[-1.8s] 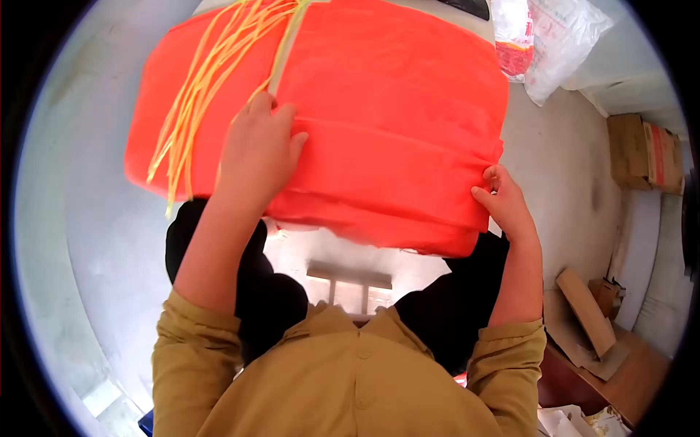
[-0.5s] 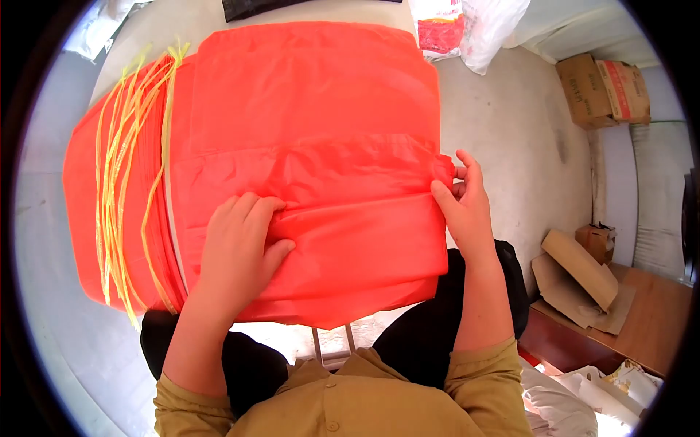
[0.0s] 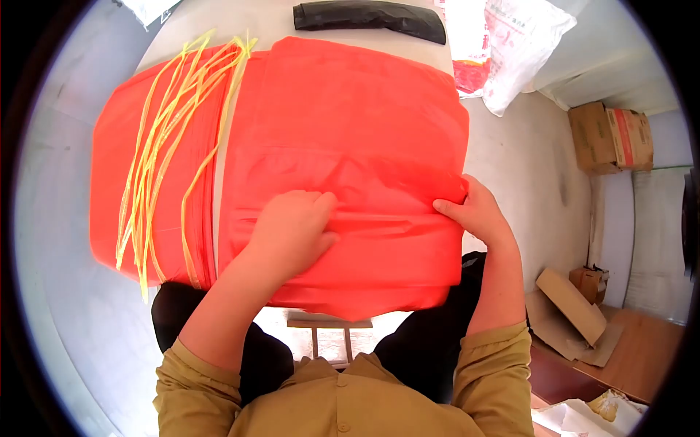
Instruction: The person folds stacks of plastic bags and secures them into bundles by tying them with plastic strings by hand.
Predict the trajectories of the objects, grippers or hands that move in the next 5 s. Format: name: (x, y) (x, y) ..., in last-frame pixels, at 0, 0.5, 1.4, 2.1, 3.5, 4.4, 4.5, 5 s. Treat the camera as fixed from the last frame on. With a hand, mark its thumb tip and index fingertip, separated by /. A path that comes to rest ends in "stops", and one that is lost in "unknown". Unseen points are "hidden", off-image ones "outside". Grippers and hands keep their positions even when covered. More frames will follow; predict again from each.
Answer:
stack of red plastic bags: (350, 219) (357, 208) (367, 184) (381, 179) (371, 176) (373, 165) (376, 164) (375, 159)
left hand: (331, 238)/(323, 213) (325, 232)/(319, 214) (327, 258)/(339, 207) (320, 244)/(329, 205) (301, 229)/(296, 188) (270, 200)/(260, 168) (271, 192)/(261, 159) (274, 179)/(257, 140)
right hand: (440, 200)/(446, 179) (443, 173)/(443, 161) (473, 152)/(472, 130) (489, 155)/(480, 153) (480, 154)/(494, 139) (492, 154)/(505, 130) (497, 150)/(510, 130) (500, 166)/(513, 153)

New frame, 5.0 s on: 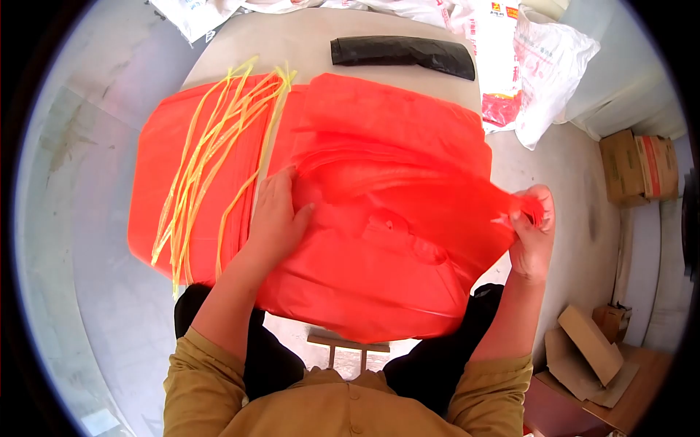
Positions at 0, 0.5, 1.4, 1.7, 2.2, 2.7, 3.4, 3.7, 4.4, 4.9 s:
stack of red plastic bags: (394, 197) (395, 227) (372, 193) (375, 197) (372, 203) (368, 211) (360, 210) (350, 207) stops
left hand: (305, 206)/(292, 170) (312, 204)/(304, 184) (274, 195)/(272, 157) (284, 186)/(284, 161) (313, 276)/(308, 248) (310, 295)/(307, 267) (315, 299)/(330, 274) (316, 296)/(330, 275) (319, 293)/(330, 273) (322, 284)/(322, 262)
right hand: (509, 207)/(523, 195) (534, 245)/(550, 237) (455, 208)/(460, 182) (439, 223)/(442, 202) (403, 272)/(404, 246) (395, 284)/(395, 258) (373, 284)/(365, 247) (373, 282)/(368, 252) (367, 283)/(379, 287) (368, 276)/(387, 278)

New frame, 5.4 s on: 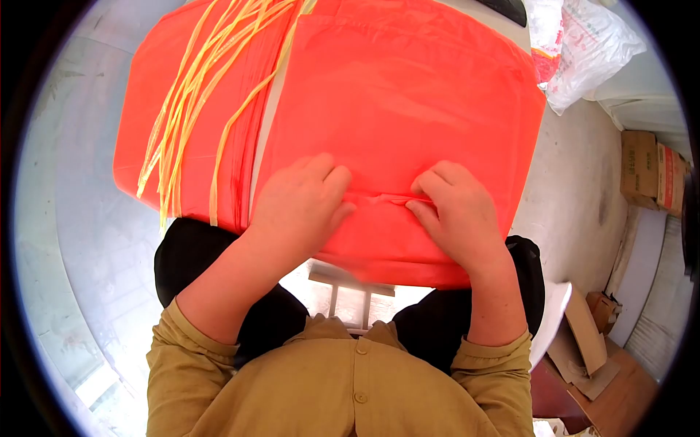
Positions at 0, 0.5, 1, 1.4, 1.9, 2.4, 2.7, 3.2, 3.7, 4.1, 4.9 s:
stack of red plastic bags: (396, 120) (395, 121) (396, 120) (401, 136) (399, 148) (407, 160) (410, 150) (407, 137) (412, 137) (411, 136) (418, 141)
left hand: (348, 202)/(338, 188) (341, 249)/(350, 210) (323, 243)/(337, 223) (307, 228)/(326, 201) (293, 200)/(308, 179) (283, 139)/(302, 134) (292, 125)/(297, 113) (284, 122)/(286, 96) (302, 133)/(310, 108) (303, 133)/(310, 103) (341, 162)/(345, 109)
right hand: (415, 197)/(426, 193) (412, 226)/(419, 204) (415, 266)/(410, 211) (443, 236)/(426, 205) (502, 220)/(497, 200) (514, 202)/(516, 178) (519, 178)/(521, 156) (520, 168)/(519, 146) (512, 171)/(506, 153) (512, 174)/(506, 158) (452, 186)/(460, 145)

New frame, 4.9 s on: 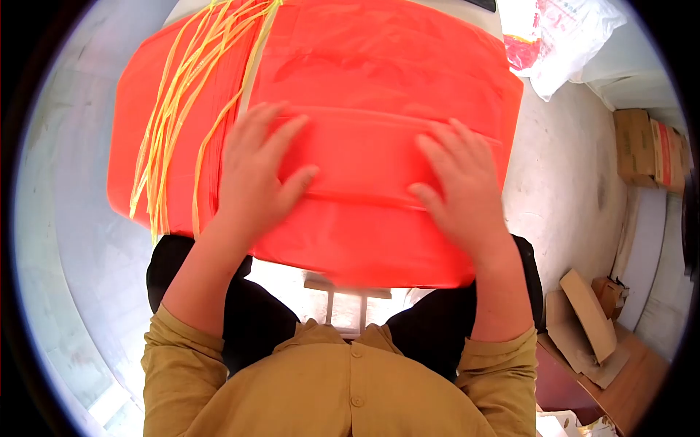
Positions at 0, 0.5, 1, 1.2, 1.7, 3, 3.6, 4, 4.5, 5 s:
left hand: (305, 169)/(302, 117) (343, 204)/(358, 141) (340, 203)/(354, 140) unknown
right hand: (420, 182)/(423, 139) (373, 211)/(376, 143) (381, 208)/(382, 142) (382, 208)/(382, 142) unknown

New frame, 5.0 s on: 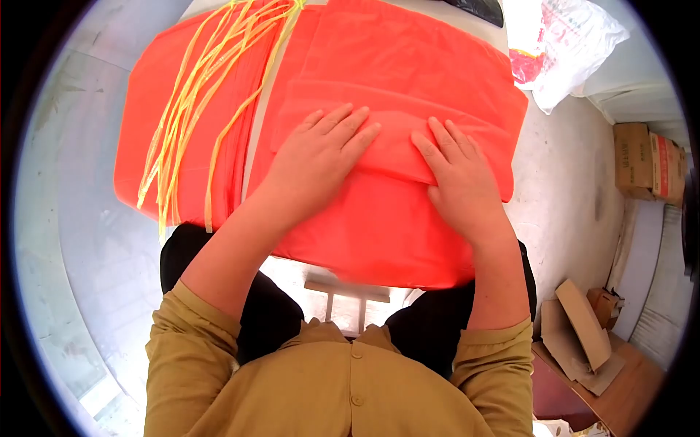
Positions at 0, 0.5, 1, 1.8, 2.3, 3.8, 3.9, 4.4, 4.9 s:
stack of red plastic bags: (396, 137) (408, 131) (409, 157) (400, 154) stops
left hand: (342, 157)/(372, 123) (335, 151)/(349, 129) (368, 208)/(365, 172) (368, 212)/(374, 150) (383, 244)/(408, 191) (380, 245)/(404, 201) unknown
right hand: (437, 177)/(422, 138) (506, 143)/(514, 105) (448, 140)/(448, 120) (422, 161)/(445, 116) (414, 166)/(417, 136) (411, 167)/(411, 142) (411, 167)/(410, 142) (434, 166)/(449, 127) (424, 164)/(446, 120)

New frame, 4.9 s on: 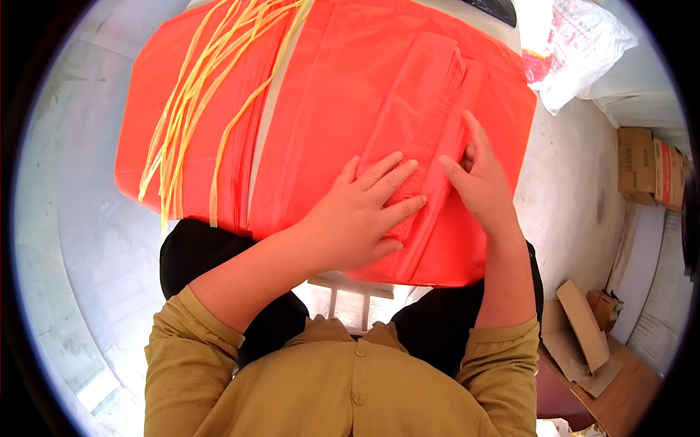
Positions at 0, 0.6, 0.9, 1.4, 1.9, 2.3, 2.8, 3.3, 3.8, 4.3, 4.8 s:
stack of red plastic bags: (418, 151) (414, 151) (413, 151) (414, 155) (411, 153) (407, 156) (407, 144) (400, 154) (399, 156) (401, 159) (410, 162)
yellow plastic string: (261, 88) (261, 88) (261, 88) (261, 88) (261, 88) (261, 88) (261, 88) (261, 88) (261, 88) (261, 88) (291, 112)
right hand: (440, 161)/(461, 118) (419, 156)/(467, 104) (422, 156)/(466, 105) (424, 156)/(467, 104) (429, 149)/(471, 100) (431, 150)/(467, 105) (426, 154)/(452, 101) (409, 163)/(446, 108) (411, 165)/(436, 114) (410, 164)/(444, 111) (422, 157)/(440, 120)

